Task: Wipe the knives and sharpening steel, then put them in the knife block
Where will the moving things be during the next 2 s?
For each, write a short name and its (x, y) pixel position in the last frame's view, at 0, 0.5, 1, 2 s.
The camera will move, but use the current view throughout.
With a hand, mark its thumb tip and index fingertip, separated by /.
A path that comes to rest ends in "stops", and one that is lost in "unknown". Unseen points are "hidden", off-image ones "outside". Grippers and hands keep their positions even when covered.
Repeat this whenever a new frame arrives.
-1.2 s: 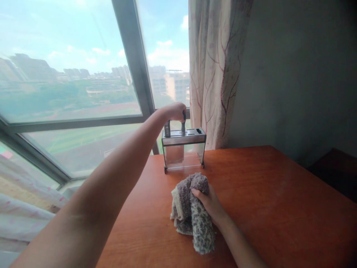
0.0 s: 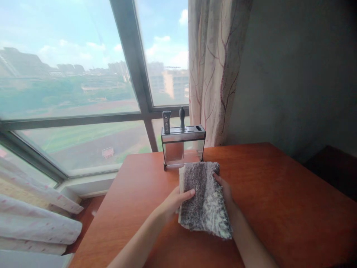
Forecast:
gray fluffy cloth: (204, 199) (186, 186) (191, 181) (197, 188)
left hand: (195, 192)/(198, 187) (179, 181)/(179, 175) (183, 185)/(188, 184) (196, 208)/(195, 186)
right hand: (210, 174)/(198, 174) (198, 178)/(194, 174) (203, 181)/(202, 165) (209, 190)/(210, 178)

